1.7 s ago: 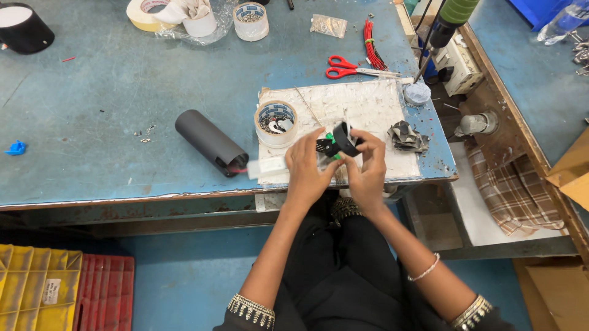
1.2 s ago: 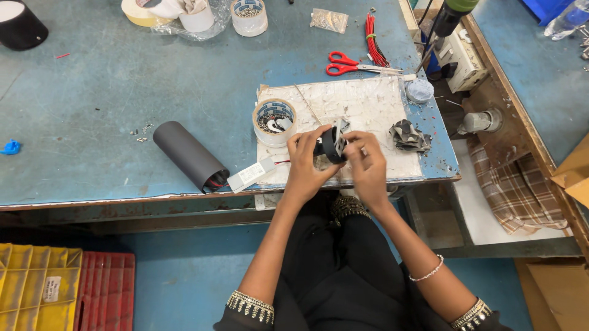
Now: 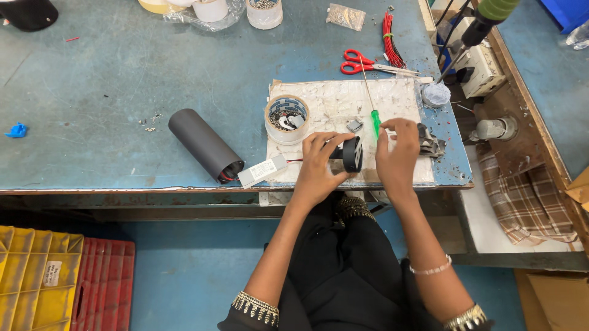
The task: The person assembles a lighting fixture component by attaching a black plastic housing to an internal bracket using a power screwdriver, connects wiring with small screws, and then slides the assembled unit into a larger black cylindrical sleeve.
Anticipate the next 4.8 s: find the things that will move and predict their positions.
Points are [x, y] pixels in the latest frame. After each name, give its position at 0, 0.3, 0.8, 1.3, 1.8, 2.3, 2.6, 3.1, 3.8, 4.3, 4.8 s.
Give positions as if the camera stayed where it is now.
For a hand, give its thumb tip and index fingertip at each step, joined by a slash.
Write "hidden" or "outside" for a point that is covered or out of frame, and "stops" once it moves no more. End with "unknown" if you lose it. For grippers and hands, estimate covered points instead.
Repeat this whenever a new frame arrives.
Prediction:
black round housing with hinged bracket: [351, 154] [351, 156] [354, 154] [358, 152] [374, 144] [375, 146] [374, 148] [370, 150] [367, 150] [363, 151] [368, 152]
grey and white LED driver with wires: [262, 170] [262, 170] [257, 172] [256, 172] [269, 170] [268, 170] [268, 170] [271, 169] [277, 163] [296, 162] [305, 158]
small grey driver terminal cover: [279, 162] [279, 162] hidden hidden hidden hidden hidden hidden hidden [309, 161] [320, 159]
left hand: [356, 176]/[351, 136] [354, 176]/[351, 137] [297, 158]/[294, 138] [302, 161]/[301, 159] [318, 155]/[314, 155] [322, 156]/[318, 158] [319, 158]/[317, 160] [323, 161]/[321, 158] [320, 165]/[318, 165] [305, 171]/[303, 154] [316, 170]/[319, 152]
right hand: [381, 132]/[383, 127] [357, 163]/[362, 138] [353, 170]/[367, 141] [362, 165]/[367, 135] [390, 149]/[383, 135] [389, 151]/[384, 135] [387, 152]/[381, 135] [383, 156]/[378, 138] [377, 158]/[376, 140] [371, 160]/[372, 141] [373, 162]/[376, 143]

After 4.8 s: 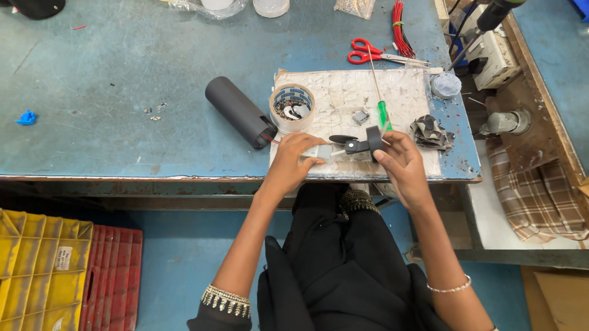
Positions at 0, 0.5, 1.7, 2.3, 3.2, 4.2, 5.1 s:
black round housing with hinged bracket: [373, 144] [372, 157] [373, 154] [373, 154] [383, 134] [379, 128] [379, 128]
black cylindrical sleeve: [240, 112] [240, 112] [240, 112] [240, 112] [301, 86] [273, 79] [273, 79]
grey and white LED driver with wires: [308, 150] [304, 153] [303, 145] [315, 143] [315, 143] [316, 127] [316, 121]
green-handled screwdriver: [381, 102] [381, 102] [381, 102] [409, 55] [403, 114] [329, 121] [372, 173]
small grey driver terminal cover: [324, 151] [326, 150] [326, 150] [326, 150] [326, 150] [333, 134] [330, 128]
left hand: [320, 162]/[323, 143] [298, 160]/[291, 140] [313, 169]/[308, 148] [288, 166]/[262, 156] [309, 96]/[283, 57] [315, 127]/[321, 120] [308, 106]/[318, 104]
right hand: [377, 155]/[382, 135] [391, 151]/[386, 142] [360, 19]/[365, 29] [412, 83]/[411, 77] [378, 138]/[395, 133] [328, 142]/[333, 123] [379, 185]/[370, 169]

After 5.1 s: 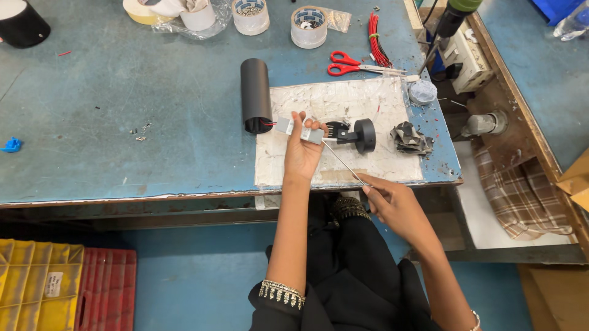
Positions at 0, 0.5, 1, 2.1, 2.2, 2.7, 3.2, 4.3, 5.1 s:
grey and white LED driver with wires: [300, 131] [303, 129] [301, 129] [306, 127] [308, 127] [312, 126] [312, 125] [309, 127] [304, 128]
left hand: [292, 117]/[302, 114] [274, 118]/[302, 119] [292, 112]/[299, 125] [293, 112]/[302, 124] [293, 113]/[302, 123] [297, 114]/[301, 116] [289, 112]/[300, 119] [292, 111]/[299, 122] [287, 112]/[295, 123]
right hand: [366, 189]/[356, 174] [365, 183]/[358, 168] [372, 179]/[360, 160] [368, 185]/[352, 166] [378, 186]/[361, 162] [372, 181]/[359, 165] [369, 177]/[359, 165] [353, 173]/[340, 164] [350, 180]/[332, 173]

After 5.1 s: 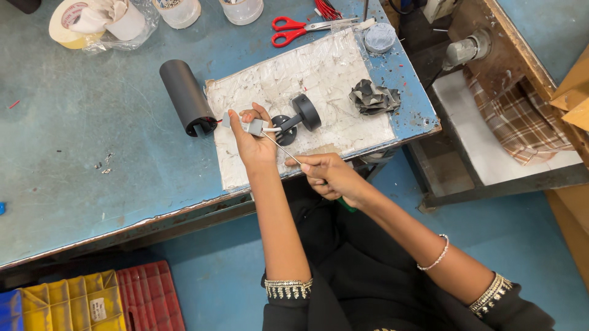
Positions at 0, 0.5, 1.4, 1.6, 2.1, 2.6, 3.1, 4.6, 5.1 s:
green-handled screwdriver: [306, 168] [305, 160] [300, 156] [300, 157] [297, 159] [299, 157] [328, 116] [251, 91] [251, 91]
small grey driver terminal cover: [258, 128] [257, 126] [255, 124] [254, 123] [254, 121] [260, 116] [259, 128] hidden hidden
left hand: [229, 110]/[242, 119] [231, 108]/[243, 119] [232, 107]/[242, 115] [231, 107]/[241, 115] [231, 107]/[242, 115] [235, 106]/[247, 111] [230, 119]/[241, 120] [243, 117]/[246, 115] [244, 118]/[248, 114]
right hand: [302, 167]/[287, 163] [304, 163]/[290, 157] [304, 161]/[293, 151] [304, 161]/[293, 151] [306, 172]/[294, 152] [308, 174]/[298, 149] [327, 123]/[322, 116] [268, 130]/[267, 124] [268, 131]/[270, 126]

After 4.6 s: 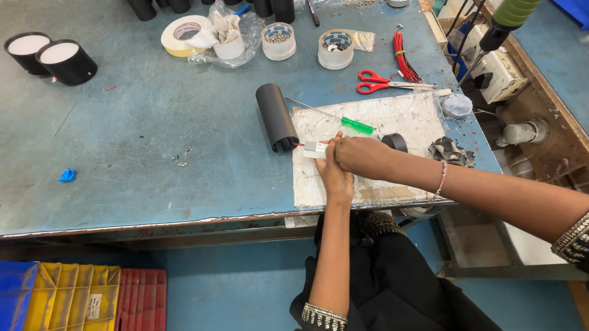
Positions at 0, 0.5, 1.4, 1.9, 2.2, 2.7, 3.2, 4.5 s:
small grey driver terminal cover: hidden hidden [342, 160] [343, 162] [344, 159] [357, 112] [364, 120] [360, 117]
right hand: [350, 159]/[350, 153] [351, 160]/[352, 156] [350, 172]/[336, 160] [350, 174]/[332, 158] [351, 172]/[339, 159] [355, 119]/[354, 111] [364, 116]/[363, 114] [384, 179]/[376, 137]

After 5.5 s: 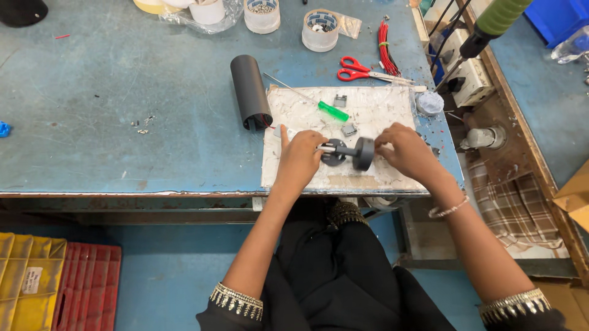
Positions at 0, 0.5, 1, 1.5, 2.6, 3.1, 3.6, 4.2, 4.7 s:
black round housing with hinged bracket: [362, 154] [357, 167] [358, 169] [355, 165] [360, 173] stops
left hand: [322, 152]/[325, 142] [327, 159]/[325, 155] [324, 155]/[323, 154] [325, 157]/[332, 144] [375, 175]/[373, 168] [368, 171]/[371, 169] [362, 171]/[366, 170] [370, 175]/[375, 170] [374, 177]/[374, 175]
right hand: [377, 153]/[377, 149] [365, 185]/[370, 146] [342, 185]/[358, 153] [370, 178]/[372, 152] [383, 178]/[385, 175] [379, 178]/[383, 171] [379, 177]/[384, 176] [381, 178]/[386, 178] [381, 183]/[385, 183]

